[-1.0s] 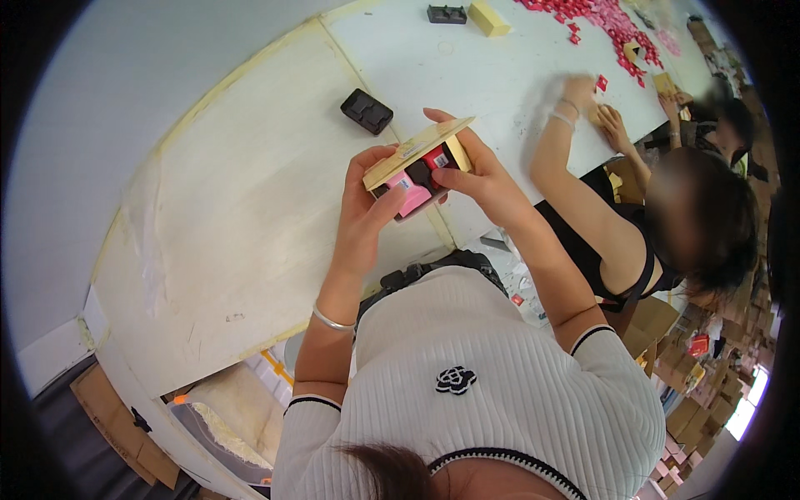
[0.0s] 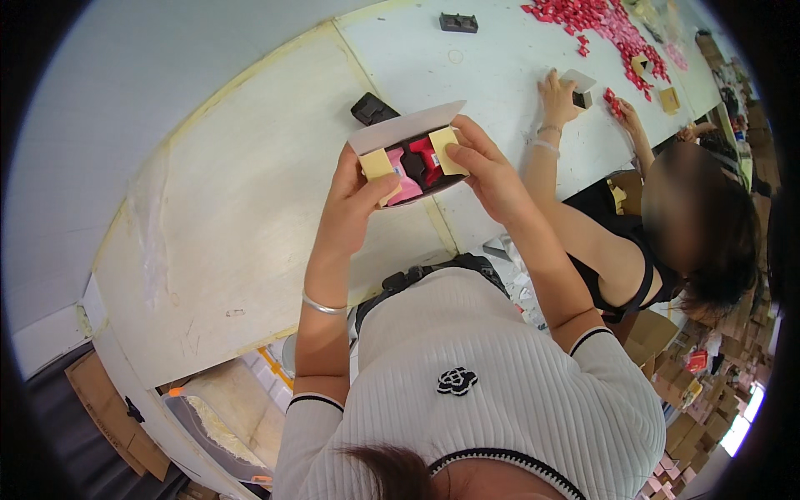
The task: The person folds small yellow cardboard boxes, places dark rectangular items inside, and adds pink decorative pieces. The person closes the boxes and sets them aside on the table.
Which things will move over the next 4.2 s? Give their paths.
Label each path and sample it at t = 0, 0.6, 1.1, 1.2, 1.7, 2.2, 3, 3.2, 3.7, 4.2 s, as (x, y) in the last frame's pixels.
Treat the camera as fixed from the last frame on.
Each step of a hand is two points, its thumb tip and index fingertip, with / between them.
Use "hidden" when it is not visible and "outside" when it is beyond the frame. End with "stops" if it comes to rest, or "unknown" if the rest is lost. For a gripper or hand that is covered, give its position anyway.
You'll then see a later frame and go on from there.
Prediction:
small yellow cardboard box: (412, 162) (423, 174) (420, 192) (422, 203) (439, 289) (442, 289) (434, 274) (437, 238) (502, 301) (526, 335)
left hand: (391, 174)/(383, 133) (384, 184)/(378, 167) (392, 187)/(393, 168) (397, 204)/(399, 186) (412, 275)/(426, 270) (416, 275)/(430, 269) (415, 280)/(423, 264) (417, 245)/(425, 226) (586, 463)/(518, 428) unknown
right hand: (449, 147)/(437, 113) (463, 145)/(435, 137) (446, 171)/(432, 163) (449, 188)/(435, 180) (455, 273)/(444, 267) (457, 269)/(448, 268) (455, 278)/(438, 260) (463, 247)/(454, 219) (515, 313)/(505, 311) (536, 342)/(524, 341)

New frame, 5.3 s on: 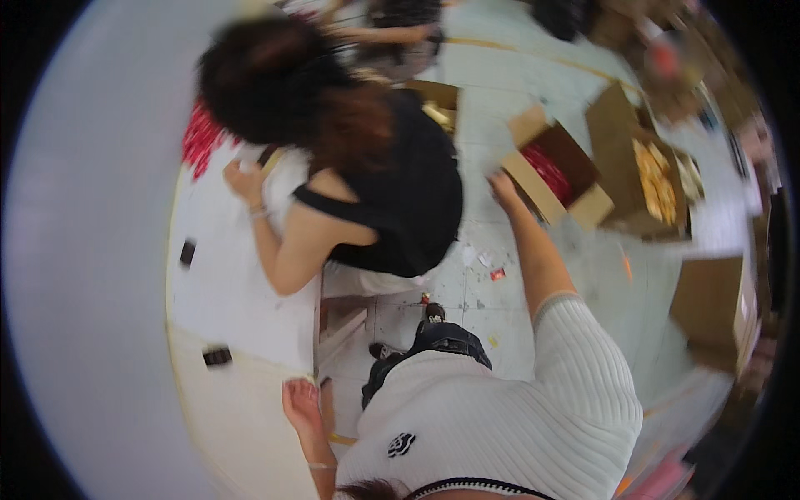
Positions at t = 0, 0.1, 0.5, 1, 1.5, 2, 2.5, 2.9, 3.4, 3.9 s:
black plastic insert tray: (218, 356) (218, 356) (218, 356) (228, 345) (240, 339) (246, 338) (273, 354) (284, 363) (292, 357) (256, 365)
black plastic insert tray: (188, 252) (188, 252) (188, 252) (188, 252) (188, 252) (192, 263) (266, 345) (292, 354) (300, 350) (257, 361)
left hand: (281, 390)/(292, 390) (289, 379)/(296, 378) (257, 359)/(238, 362) (251, 337)/(228, 331) (264, 347)/(238, 331) (269, 347)/(247, 335) (296, 359)/(267, 347) (305, 361)/(279, 351) (307, 356)/(281, 342) (270, 369)/(243, 362)
right hand: (475, 179)/(480, 185) (489, 229)/(493, 233) (493, 326)/(496, 328) (400, 328)/(400, 324) (215, 279)/(201, 272) (202, 259)/(199, 253) (262, 332)/(273, 337) (284, 344)/(287, 335) (294, 344)/(292, 336) (317, 335)/(315, 327)

